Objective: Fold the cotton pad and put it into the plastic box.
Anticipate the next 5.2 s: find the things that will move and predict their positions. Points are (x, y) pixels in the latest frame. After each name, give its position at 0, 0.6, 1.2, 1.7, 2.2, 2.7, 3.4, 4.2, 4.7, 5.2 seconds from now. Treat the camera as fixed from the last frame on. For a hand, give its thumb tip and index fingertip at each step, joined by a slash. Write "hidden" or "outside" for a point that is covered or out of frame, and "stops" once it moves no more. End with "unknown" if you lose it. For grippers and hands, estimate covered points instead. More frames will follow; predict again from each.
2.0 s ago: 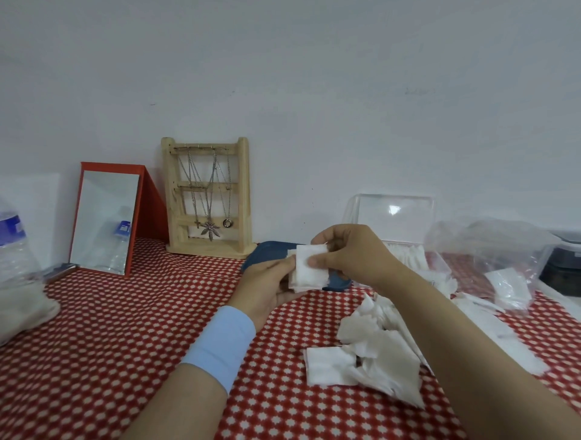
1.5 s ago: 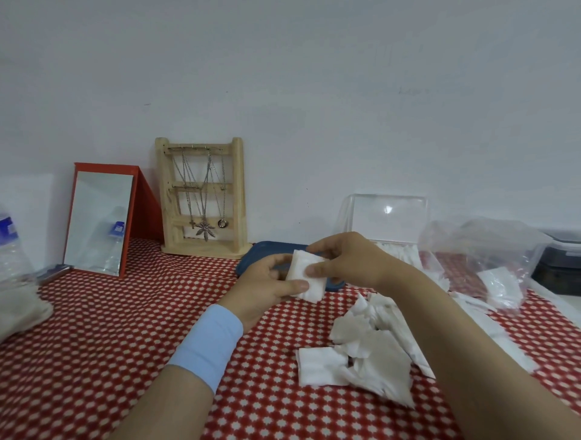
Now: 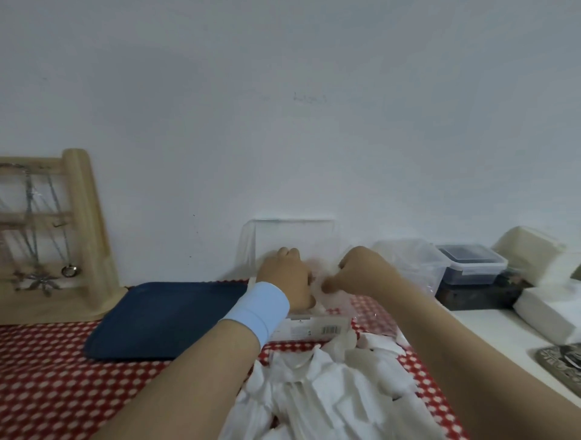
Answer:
stack of white cotton pads: hidden hidden hidden hidden hidden (234, 356) (178, 359) (148, 348) (132, 346) (113, 351)
square white cotton pad: hidden hidden hidden hidden hidden hidden hidden (153, 426) (153, 426) (155, 369)
crumpled white cotton pad: hidden hidden hidden hidden hidden (230, 419) (230, 419) (213, 399) (213, 404) (213, 410)
left hand: (312, 292)/(301, 284) (308, 290)/(307, 264) (305, 310)/(293, 267) (297, 308)/(286, 256) (225, 357)/(234, 349) (208, 350)/(222, 356) (171, 355)/(178, 355) (133, 346)/(146, 354) (113, 341)/(124, 337) (102, 348)/(112, 348)
right hand: (326, 290)/(347, 282) (326, 269)/(331, 278) (308, 290)/(311, 270) (298, 292)/(297, 275) (276, 357)/(236, 355) (236, 335)/(229, 341) (236, 360)/(256, 375) (209, 394)/(206, 341) (175, 437)/(148, 397) (171, 358)/(155, 361)

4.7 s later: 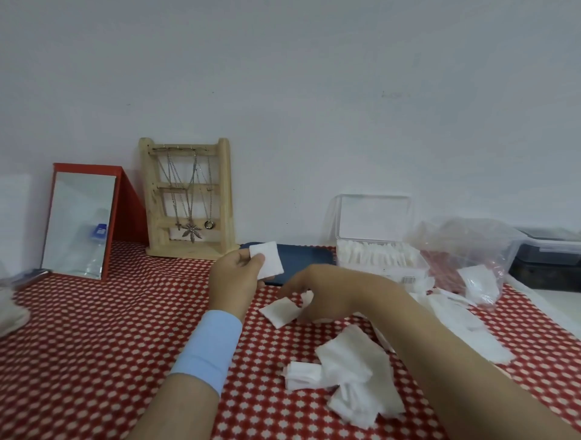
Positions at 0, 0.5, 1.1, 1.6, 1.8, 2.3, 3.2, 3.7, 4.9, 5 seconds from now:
stack of white cotton pads: (267, 260) (255, 262) (289, 273) (301, 269) (284, 267) (286, 271) (296, 273) (307, 268) (278, 270) (276, 270)
square white cotton pad: (281, 312) (284, 273) (305, 256) hidden hidden hidden hidden hidden hidden hidden
crumpled white cotton pad: (319, 305) (321, 306) (321, 306) (321, 306) (321, 306) (326, 310) (315, 262) hidden hidden hidden
left hand: (257, 254)/(262, 254) (248, 260)/(256, 259) (282, 265)/(287, 265) (297, 265)/(300, 263) (282, 272)/(281, 264) (282, 272)/(283, 267) (290, 264)/(295, 265) (307, 267)/(308, 264) (277, 270)/(275, 266) (275, 270)/(275, 266)
right hand: (296, 318)/(276, 295) (295, 267)/(284, 269) (306, 257)/(308, 260) (298, 267)/(311, 269) (319, 271)/(316, 273) (318, 308)/(317, 296) (315, 256)/(317, 254) (305, 257)/(310, 251) (317, 312)/(303, 292) (320, 293)/(310, 298)

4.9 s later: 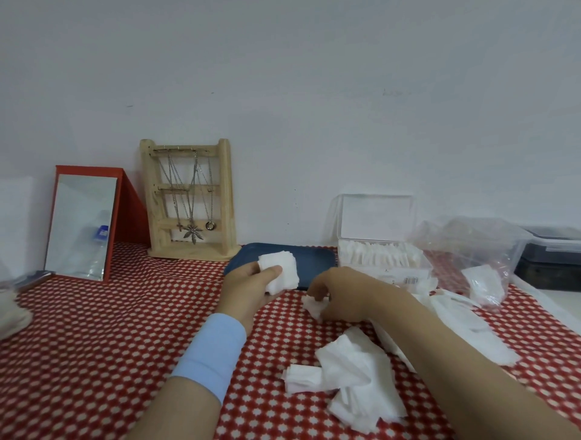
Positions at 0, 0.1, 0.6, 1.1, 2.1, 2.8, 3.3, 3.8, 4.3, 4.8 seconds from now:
stack of white cotton pads: (280, 271) (277, 271) (289, 282) (305, 281) (276, 274) (284, 279) (303, 277) (310, 281) (325, 274) (361, 248)
white cotton pad: (314, 307) (313, 301) (313, 281) hidden hidden hidden hidden hidden hidden hidden
white cotton pad: hidden hidden (309, 328) (309, 328) (309, 328) (302, 266) hidden hidden hidden hidden
left hand: (279, 271)/(277, 266) (277, 271)/(276, 267) (290, 272)/(296, 275) (291, 260)/(302, 272) (276, 279)/(276, 271) (285, 278)/(285, 272) (289, 258)/(301, 269) (301, 268)/(308, 270) (326, 289)/(310, 256) (343, 248)/(346, 248)
right hand: (320, 313)/(305, 293) (322, 294)/(312, 299) (312, 268)/(307, 271) (304, 272)/(304, 266) (320, 314)/(291, 312) (305, 273)/(305, 274) (305, 278)/(314, 278) (314, 263)/(309, 265) (319, 264)/(318, 268) (364, 245)/(370, 241)

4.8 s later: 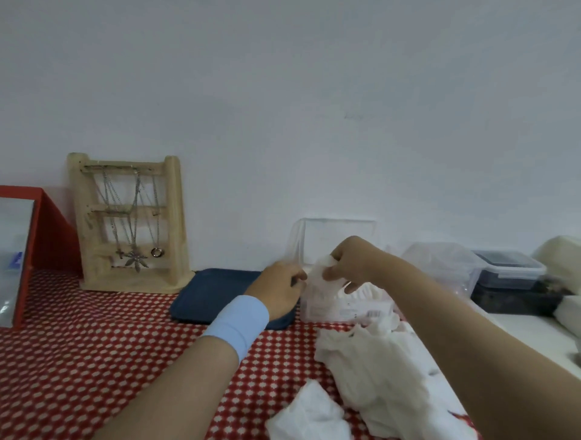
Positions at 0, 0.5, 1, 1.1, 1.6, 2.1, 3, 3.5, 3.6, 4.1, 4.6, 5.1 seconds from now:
stack of white cotton pads: (323, 279) (324, 293) hidden hidden hidden hidden hidden hidden hidden hidden hidden hidden
stack of white cotton pads: hidden hidden hidden hidden hidden (300, 430) (277, 327) (266, 312) (263, 307) (261, 319) (222, 307) (230, 313)
folded white cotton pad: outside outside outside outside outside outside (257, 358) (257, 358) (257, 358) (257, 358) (250, 351) (251, 313)
left hand: (304, 281)/(308, 278) (303, 284)/(305, 270) (305, 286)/(310, 267) (314, 300)/(321, 277) (287, 347)/(295, 345) outside/(281, 424) (273, 322)/(261, 340) (253, 312)/(262, 314) (251, 309)/(259, 310) (251, 310)/(257, 311) (220, 306)/(219, 301) (230, 311)/(234, 307)
right hand: (326, 277)/(333, 271) (313, 294)/(326, 290) (327, 277)/(321, 296) (321, 285)/(318, 300) (311, 357)/(289, 350) outside/(285, 404) (275, 317)/(277, 316) (249, 327)/(269, 275) (270, 313)/(274, 280) (264, 309)/(263, 300) (250, 366)/(249, 343) (260, 316)/(248, 313)

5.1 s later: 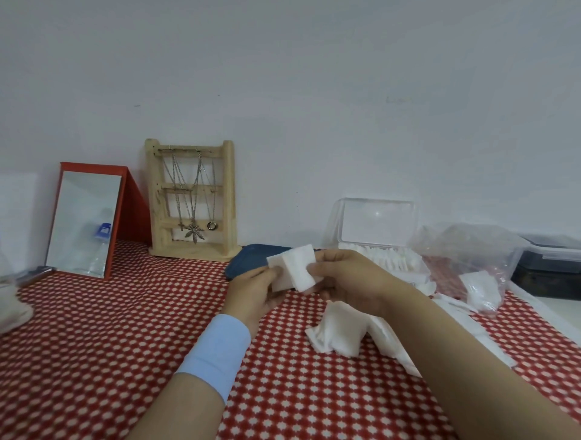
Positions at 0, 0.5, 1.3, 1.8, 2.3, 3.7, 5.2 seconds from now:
stack of white cotton pads: (280, 272) (303, 270) (297, 279) (285, 274) (292, 274) (281, 269) (274, 268)
white cotton pad: (343, 328) (343, 328) (343, 330) (325, 320) (323, 327) (308, 283) (311, 285)
left hand: (280, 270)/(283, 267) (294, 266)/(302, 267) (296, 278)/(297, 271) (279, 267)/(284, 274) (285, 266)/(290, 269) (275, 264)/(280, 277) (267, 264)/(274, 273)
right hand: (308, 272)/(297, 269) (311, 271)/(314, 274) (334, 319)/(341, 311) (321, 317)/(315, 302) (325, 324)/(314, 318) (316, 293)/(315, 290) (311, 278)/(312, 284)

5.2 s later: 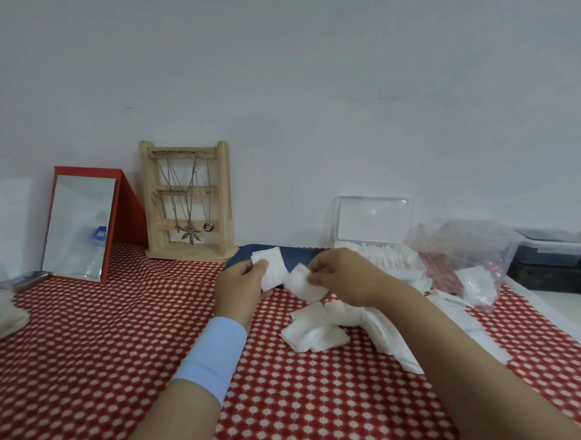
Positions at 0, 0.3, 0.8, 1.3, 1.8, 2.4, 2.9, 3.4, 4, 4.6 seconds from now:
stack of white cotton pads: (270, 268) (288, 274) (301, 273) (303, 273) (274, 269) (284, 274) (308, 278) (279, 269) (274, 271) (297, 276)
white cotton pad: (305, 284) (300, 260) hidden hidden hidden hidden hidden hidden hidden hidden
white cotton pad: (302, 333) (302, 333) (302, 333) (302, 333) (300, 333) (315, 274) hidden hidden hidden hidden
white cotton pad: hidden hidden hidden hidden hidden (310, 318) (310, 318) (310, 318) (310, 296) (306, 267)
left hand: (263, 264)/(270, 273) (285, 265)/(289, 266) (291, 264)/(301, 267) (305, 274)/(306, 269) (274, 275)/(273, 266) (279, 266)/(281, 267) (292, 262)/(304, 269) (279, 275)/(276, 267) (269, 269)/(271, 269) (288, 266)/(294, 270)
right hand: (307, 277)/(308, 282) (308, 256)/(307, 264) (307, 267)/(312, 274) (306, 265)/(310, 257) (305, 334)/(282, 318) (311, 276)/(310, 272) (304, 277)/(315, 276) (308, 295)/(301, 286) (305, 282)/(303, 289) (309, 258)/(306, 259)

